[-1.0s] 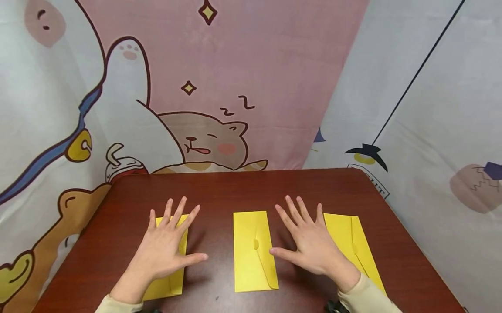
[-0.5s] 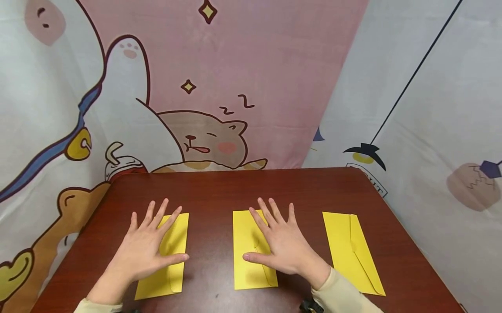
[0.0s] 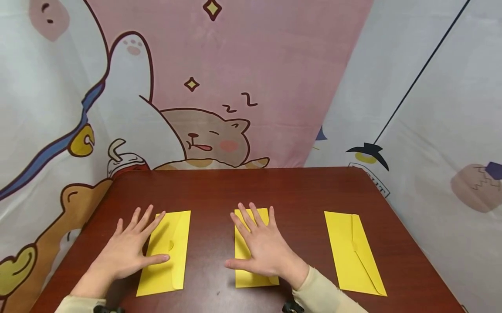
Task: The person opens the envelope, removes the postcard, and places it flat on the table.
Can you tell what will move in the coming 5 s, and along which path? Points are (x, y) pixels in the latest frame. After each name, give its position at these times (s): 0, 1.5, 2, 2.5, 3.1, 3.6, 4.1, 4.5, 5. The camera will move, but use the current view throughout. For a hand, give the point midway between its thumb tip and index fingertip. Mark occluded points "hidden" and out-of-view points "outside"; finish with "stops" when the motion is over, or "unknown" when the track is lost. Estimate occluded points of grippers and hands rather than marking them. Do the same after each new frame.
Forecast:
right hand: (233, 238) (182, 261) (177, 270) (178, 270) (179, 267) (188, 264) (195, 262) (198, 262) (200, 262)

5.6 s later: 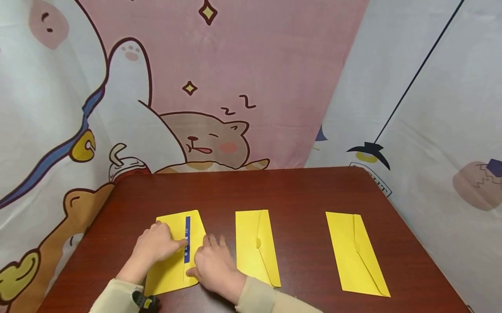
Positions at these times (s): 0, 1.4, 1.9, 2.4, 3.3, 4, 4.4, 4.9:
right hand: (201, 266) (192, 258) (190, 251) stops

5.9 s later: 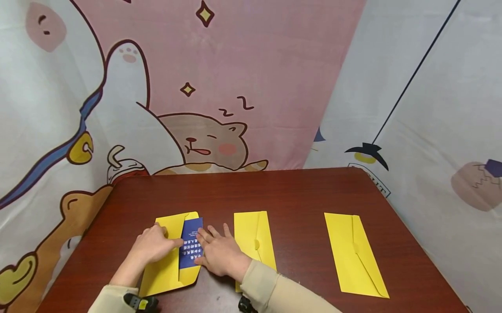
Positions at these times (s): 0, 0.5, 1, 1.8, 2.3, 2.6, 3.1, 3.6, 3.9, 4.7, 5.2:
blue postcard with white text: (189, 243) (191, 243) (191, 243) (193, 241) (192, 240) (193, 240) (198, 238) (201, 236) (202, 235) (204, 234) (208, 230)

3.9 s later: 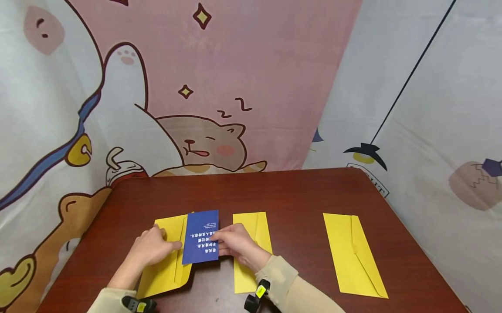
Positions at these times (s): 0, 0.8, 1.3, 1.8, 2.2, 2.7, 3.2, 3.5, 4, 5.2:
blue postcard with white text: (201, 237) (203, 235) (206, 231) (213, 232) (213, 241) (210, 246) stops
left hand: (178, 241) (177, 241) (178, 245) (178, 243) (178, 241) (178, 242) (178, 243) (178, 241) (176, 235) (255, 252)
right hand: (215, 240) (216, 237) (220, 234) (226, 236) (225, 245) (227, 251) (225, 257) (226, 258) (229, 243) (258, 255)

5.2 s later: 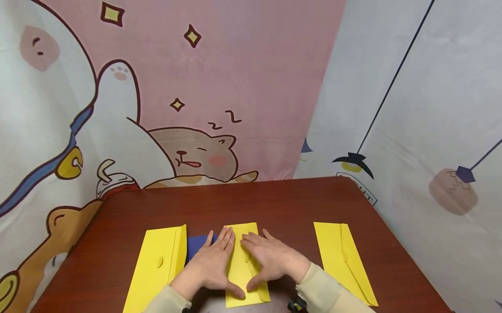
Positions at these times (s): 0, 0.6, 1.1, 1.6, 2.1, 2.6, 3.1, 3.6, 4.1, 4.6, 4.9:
right hand: (249, 264) (252, 265) (252, 265) (258, 260) (266, 259) (270, 258) stops

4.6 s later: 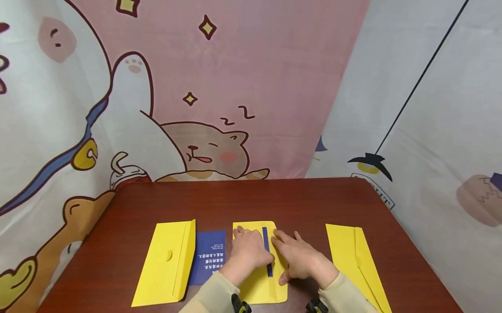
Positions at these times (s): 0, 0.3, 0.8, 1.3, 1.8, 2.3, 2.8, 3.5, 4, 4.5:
right hand: (281, 261) (280, 261) (281, 261) (276, 255) (271, 254) (271, 258) (270, 258) (274, 258) (278, 259) (281, 260)

